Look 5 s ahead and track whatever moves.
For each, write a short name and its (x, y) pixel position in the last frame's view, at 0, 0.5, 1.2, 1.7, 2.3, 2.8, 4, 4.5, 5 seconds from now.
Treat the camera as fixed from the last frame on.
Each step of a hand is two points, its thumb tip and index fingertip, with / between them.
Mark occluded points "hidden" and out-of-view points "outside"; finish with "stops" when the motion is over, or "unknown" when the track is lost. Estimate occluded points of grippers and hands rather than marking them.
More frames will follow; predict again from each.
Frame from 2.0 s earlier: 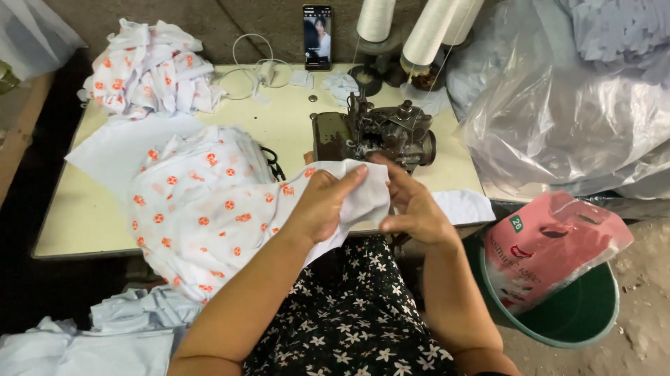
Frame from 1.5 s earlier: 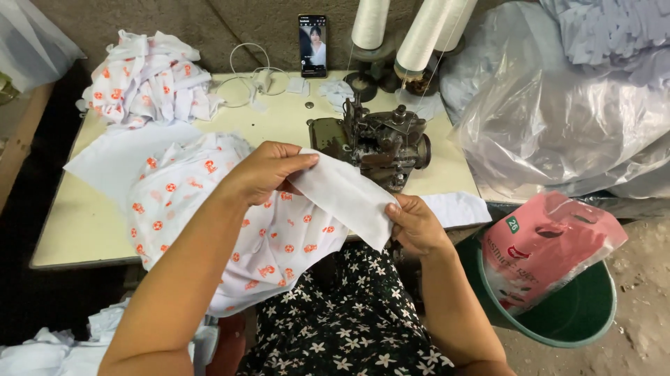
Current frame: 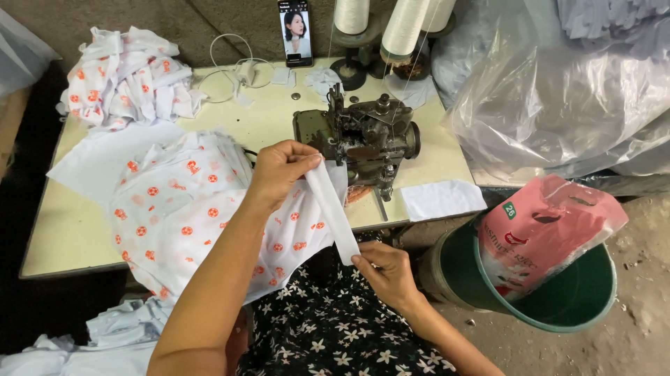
white garment piece with orange print: (241, 230) (241, 230) (241, 230) (241, 230) (229, 226) (227, 223) (241, 214) stops
white fabric strip: (332, 212) (337, 221) (338, 221) (334, 224) (343, 227) (334, 209) (332, 169) (334, 166) (329, 158)
left hand: (321, 158)/(316, 151) (331, 167)/(327, 156) (332, 169)/(328, 157) (336, 172)/(332, 172) (348, 193)/(345, 167) (331, 200)/(346, 186) (328, 194)/(345, 178) (334, 198)/(343, 187) (341, 189)/(344, 182)
right hand: (351, 257)/(348, 262) (343, 270)/(338, 268) (342, 271)/(351, 276) (335, 276)/(335, 261) (348, 261)/(348, 251) (340, 235)/(338, 224) (357, 190)/(345, 184) stops

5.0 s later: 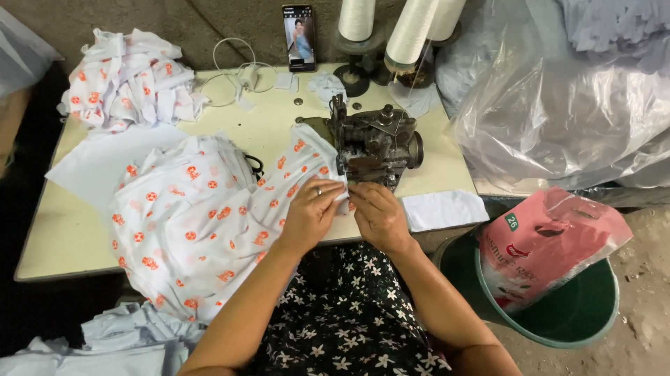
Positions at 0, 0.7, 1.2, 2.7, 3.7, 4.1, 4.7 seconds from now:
white garment piece with orange print: (243, 225) (243, 220) (238, 224) (243, 249) (237, 265) (260, 280) (263, 263)
white fabric strip: (331, 165) (325, 150) (314, 144) (310, 257) (331, 249) (326, 292) (315, 291)
left hand: (342, 197)/(345, 190) (346, 196)/(345, 192) (337, 179)/(338, 169) (188, 232)/(169, 235) (339, 278)/(334, 278) (324, 315)/(306, 298) (318, 306)/(310, 270)
right hand: (359, 200)/(348, 197) (354, 219)/(356, 200) (367, 228)/(366, 215) (289, 282)/(291, 262) (352, 291)/(323, 229) (325, 310)/(326, 300) (297, 301)/(291, 296)

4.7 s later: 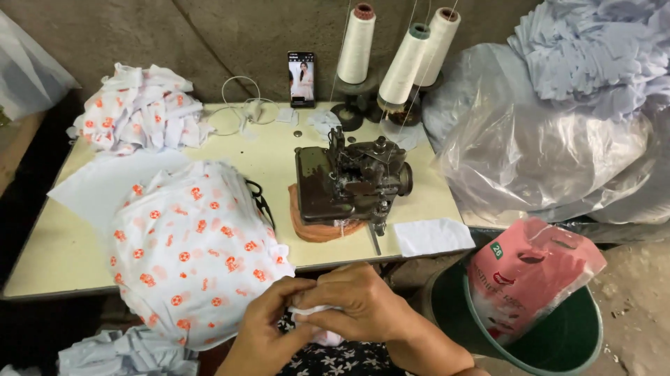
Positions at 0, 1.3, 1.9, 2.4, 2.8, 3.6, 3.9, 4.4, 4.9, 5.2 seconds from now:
white garment piece with orange print: (267, 280) (246, 262) (245, 255) (243, 250) (246, 257) stops
white fabric strip: (314, 313) hidden hidden hidden (179, 276) stops
white fabric strip: (432, 236) (432, 236) (432, 236) (432, 236) (437, 233) (507, 215) (417, 252) (398, 249) (484, 196) (425, 229)
left hand: (321, 322)/(313, 286) (326, 201)/(313, 195) (346, 234)/(338, 208) (358, 229)/(346, 200) (401, 273)/(402, 246) (418, 250)/(420, 235) (421, 276)/(414, 219) (367, 270)/(366, 262) (435, 235)/(435, 233) (418, 232)/(416, 230)
right hand: (305, 310)/(298, 306) (306, 258)/(305, 251) (318, 282)/(315, 278) (359, 263)/(360, 252) (406, 237)/(408, 239) (528, 215)/(521, 203) (425, 243)/(424, 232) (458, 222)/(454, 220) (491, 196)/(490, 182) (426, 229)/(429, 219)

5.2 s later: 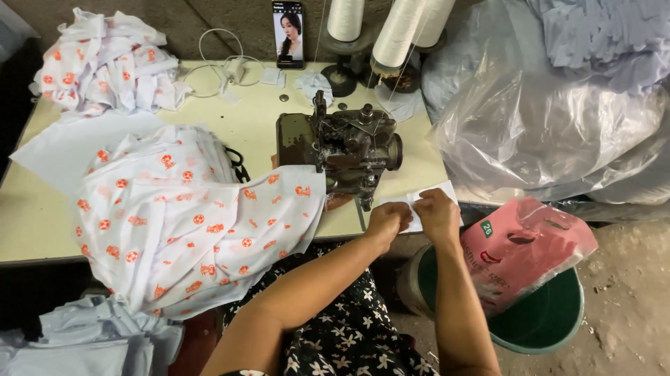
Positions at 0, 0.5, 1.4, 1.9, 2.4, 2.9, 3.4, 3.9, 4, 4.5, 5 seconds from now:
white fabric strip: (416, 207) (415, 206) (430, 200) (448, 208) (311, 320) (321, 272) (306, 225) (292, 254) (292, 249) (282, 244) (285, 248)
left hand: (408, 210)/(406, 207) (407, 208)/(400, 202) (419, 229)/(427, 214) (392, 250)/(410, 214) (346, 301)/(349, 297) (333, 295)/(340, 286) (279, 189)/(273, 202) (317, 240)/(312, 240) (313, 217)/(309, 218) (291, 187)/(289, 194) (309, 210)/(305, 217)
right hand: (416, 206)/(421, 196) (417, 206)/(418, 200) (445, 186)/(440, 180) (512, 191)/(458, 201) (383, 316)/(353, 299) (357, 231)/(351, 230) (361, 232)/(366, 211) (321, 273)/(313, 193) (308, 251)/(303, 232) (321, 277)/(308, 256) (320, 280)/(295, 252)

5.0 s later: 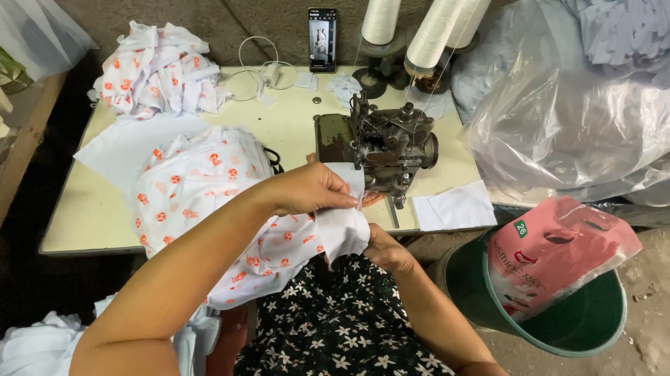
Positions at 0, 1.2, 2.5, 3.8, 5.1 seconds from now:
white garment piece with orange print: (267, 235) (267, 235) (267, 235) (261, 220) (266, 211)
white fabric strip: (342, 232) (347, 212) (353, 228) (356, 214) (352, 177)
left hand: (351, 202)/(348, 210) (337, 164)/(333, 158) (347, 174)/(346, 165) (352, 206)/(363, 190) (353, 198)/(363, 186)
right hand: (363, 269)/(338, 242) (355, 267)/(362, 269) (358, 281)/(369, 271) (353, 256)/(357, 243) (375, 198)/(364, 192)

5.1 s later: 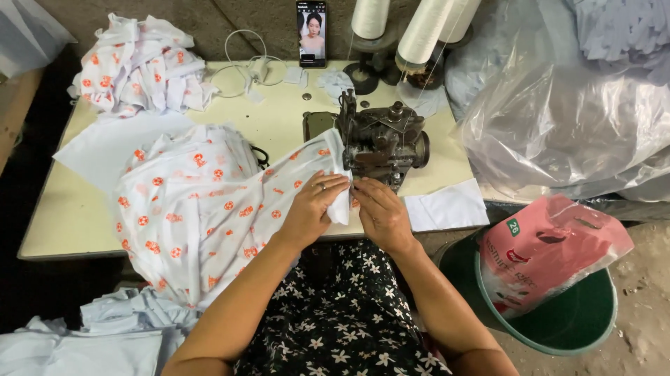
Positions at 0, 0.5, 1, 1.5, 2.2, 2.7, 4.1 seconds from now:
white garment piece with orange print: (246, 214) (247, 213) (248, 218) (250, 212) (248, 208) (247, 210) (306, 228)
white fabric strip: (338, 175) (336, 174) (342, 177) (337, 161) (331, 145) (322, 136) hidden
left hand: (340, 198)/(350, 185) (337, 196)/(349, 184) (345, 208)/(353, 196) (347, 202)/(352, 191) (349, 190)/(349, 186) (347, 182)/(349, 174) (304, 254)/(280, 187)
right hand: (362, 197)/(351, 191) (362, 201)/(350, 195) (364, 196)/(351, 191) (364, 194)/(352, 191) (371, 194)/(359, 190) (385, 211)/(383, 201) (329, 228)/(325, 225)

